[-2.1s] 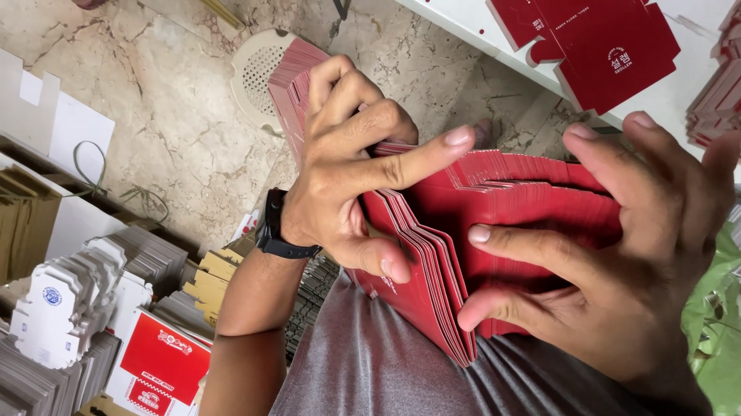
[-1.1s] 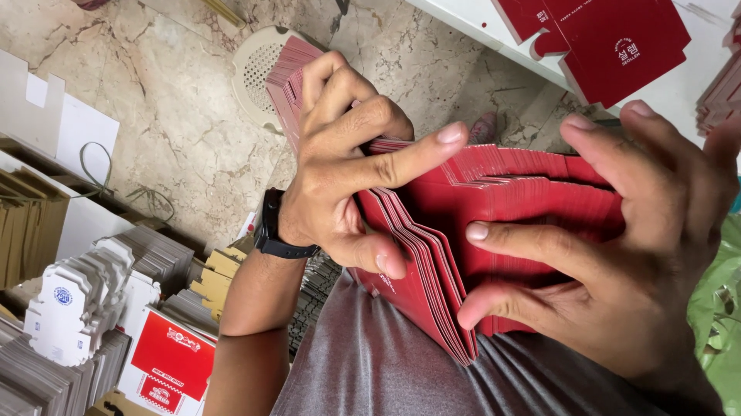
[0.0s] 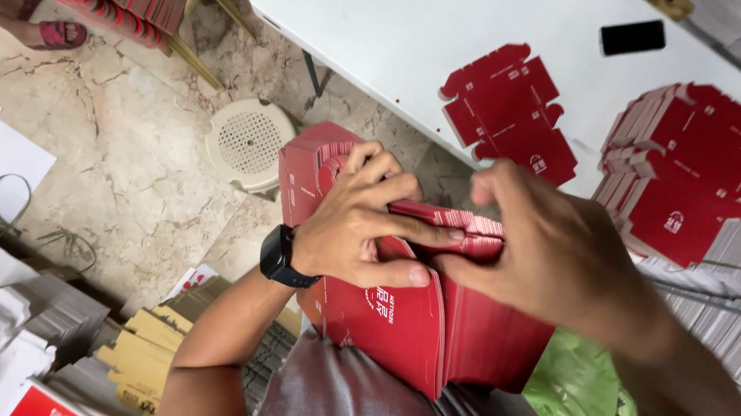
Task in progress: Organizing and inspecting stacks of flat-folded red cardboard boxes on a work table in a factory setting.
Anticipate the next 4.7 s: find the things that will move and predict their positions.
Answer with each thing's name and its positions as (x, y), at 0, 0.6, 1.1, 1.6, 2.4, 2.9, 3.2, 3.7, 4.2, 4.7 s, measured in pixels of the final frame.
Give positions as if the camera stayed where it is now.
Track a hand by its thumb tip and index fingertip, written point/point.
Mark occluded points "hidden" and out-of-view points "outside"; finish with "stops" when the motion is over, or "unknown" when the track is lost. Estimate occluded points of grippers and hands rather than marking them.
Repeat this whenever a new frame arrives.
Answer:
stack of flat red box blanks: (417, 283) (409, 194) (360, 17) outside stops
stack of flat red box blanks: (509, 116) (509, 116) (509, 116) (509, 116) (527, 119) (507, 165) (527, 142) (572, 86) (582, 89) (615, 97)
thin bunch of red box blanks: hidden (246, 278) (300, 153) (330, 83) hidden hidden hidden hidden hidden hidden
left hand: (428, 283)/(453, 237) (218, 281)/(233, 265) unknown
right hand: (445, 263)/(482, 207) (474, 184)/(464, 193) outside outside (546, 182)/(554, 203) (556, 187)/(563, 200) (583, 180)/(589, 172) (629, 124)/(665, 108) (653, 132)/(669, 115) outside

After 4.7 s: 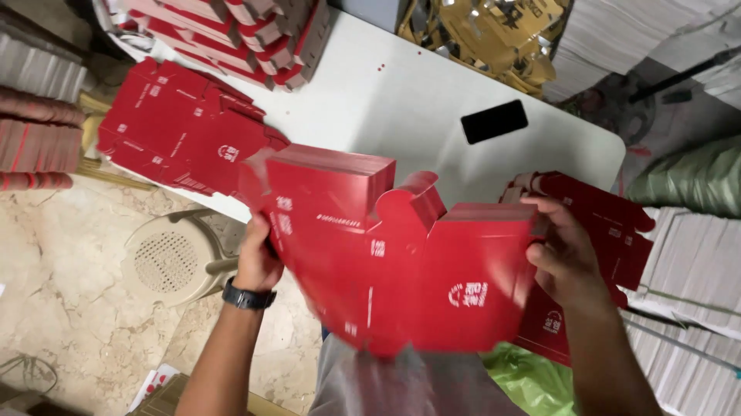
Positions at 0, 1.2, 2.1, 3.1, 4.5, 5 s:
stack of flat red box blanks: (399, 260) (330, 402) outside outside outside outside
left hand: (263, 214)/(280, 202) (336, 384)/(308, 321) outside/(299, 362) outside/(322, 353) outside/(153, 388) outside/(103, 406)
right hand: (526, 250)/(525, 207) (337, 313)/(352, 327) outside/(379, 382) outside/(453, 386) outside/(291, 414) outside

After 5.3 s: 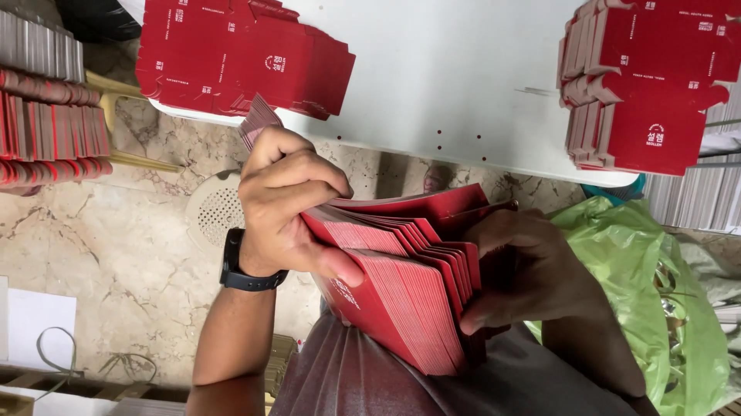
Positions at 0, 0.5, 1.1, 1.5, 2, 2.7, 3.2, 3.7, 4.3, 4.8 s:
stack of flat red box blanks: (388, 272) (434, 288) (603, 268) (657, 276) (646, 272) (558, 249) (555, 240) (598, 241) (653, 222) (663, 232)
left hand: (355, 286)/(336, 205) (432, 299)/(377, 230) (602, 265)/(524, 229) (673, 262)/(580, 230) (646, 264)/(564, 229) (539, 184)/(518, 184) (527, 185)/(502, 190) (580, 192)/(556, 153) (637, 192)/(604, 144) (642, 209)/(606, 158)
right hand: (472, 329)/(467, 257) (520, 342)/(503, 264) (637, 257)/(642, 212) (714, 308)/(679, 231) (702, 308)/(668, 236) (629, 297)/(615, 221) (614, 287)/(601, 219) (672, 269)/(638, 212) (710, 257)/(688, 199) (716, 267)/(693, 210)

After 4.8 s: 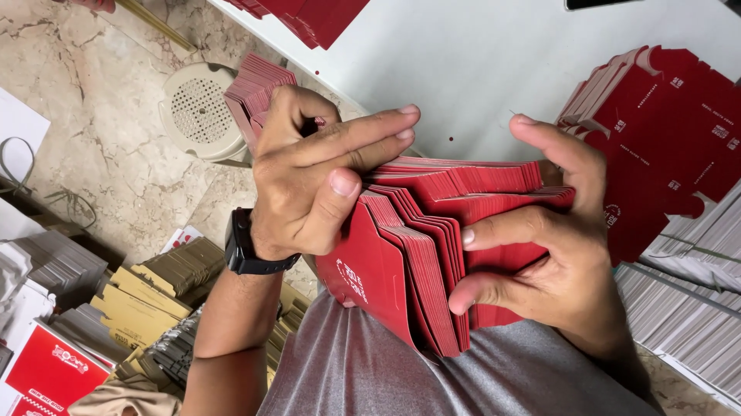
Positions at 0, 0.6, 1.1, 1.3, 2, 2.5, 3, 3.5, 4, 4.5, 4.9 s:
stack of flat red box blanks: (411, 237) (363, 235) (322, 220) (317, 209) (349, 211) (368, 222) (365, 210) (351, 186) (370, 179) outside outside
thin bunch of red box blanks: hidden hidden hidden hidden hidden hidden hidden hidden hidden (52, 126) (12, 30)
left hand: (344, 176)/(405, 138) (289, 170)/(356, 133) (240, 151)/(322, 117) (221, 145)/(310, 109) (259, 148)/(325, 96) (301, 166)/(365, 117) (290, 143)/(361, 100) (284, 119)/(365, 95) (327, 123)/(382, 103) outside outside
right hand: (456, 303)/(472, 240) (413, 249)/(449, 229) (352, 295)/(387, 213) (348, 280)/(380, 206) (396, 219)/(387, 222) (404, 293)/(427, 219) (401, 267)/(426, 204) (388, 201)/(406, 194) (399, 141)/(418, 143) outside outside

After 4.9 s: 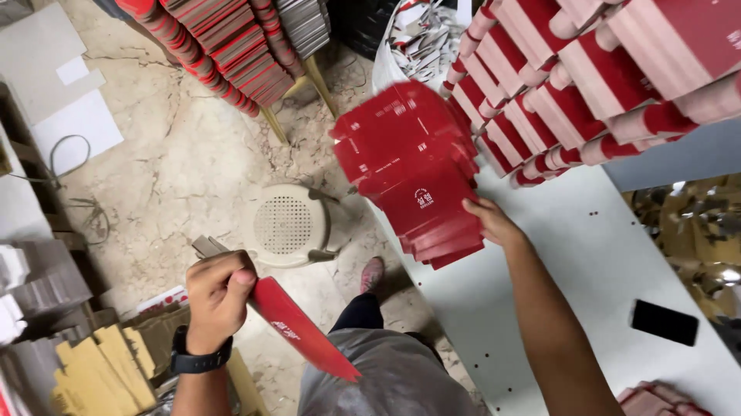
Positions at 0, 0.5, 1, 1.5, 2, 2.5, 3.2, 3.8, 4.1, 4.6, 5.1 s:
stack of flat red box blanks: (408, 171) (412, 166) (412, 166) (412, 166) (412, 176) (378, 168) (385, 178) (367, 167) (376, 180) (424, 222) (443, 226)
thin bunch of red box blanks: (289, 324) (415, 236) outside outside stops
left hand: (251, 272)/(242, 293) (534, 275)/(495, 267) (597, 330)/(602, 309) (398, 168)/(398, 155) (390, 107)/(374, 105) (345, 117)/(328, 114) (367, 130)/(355, 113) (348, 122)/(342, 100) (364, 125)/(372, 96) (416, 130)/(422, 129) (426, 167)/(453, 123)
right hand: (464, 201)/(458, 199) (483, 325)/(477, 303) outside outside (456, 217)/(461, 248) (440, 167)/(455, 199) (451, 180)/(459, 210) (433, 193)/(459, 199) (431, 222)/(440, 213) (460, 265)/(514, 276) (477, 289)/(527, 295)

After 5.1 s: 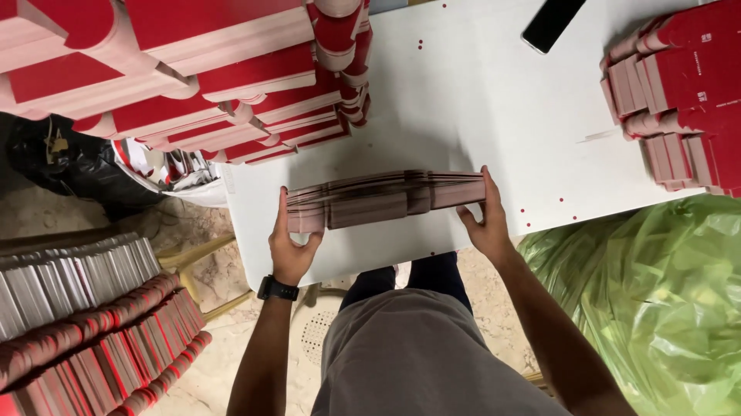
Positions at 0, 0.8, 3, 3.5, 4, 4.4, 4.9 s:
stack of flat red box blanks: (384, 199) (388, 212) (323, 200) stops
thin bunch of red box blanks: (700, 87) (700, 87) (700, 87) (725, 93) outside outside outside
left hand: (318, 229)/(277, 192) (315, 235)/(284, 191) (256, 236)/(236, 238) unknown
right hand: (461, 210)/(486, 170) (472, 206)/(488, 172) (479, 183)/(483, 178) outside/(734, 203) outside outside outside

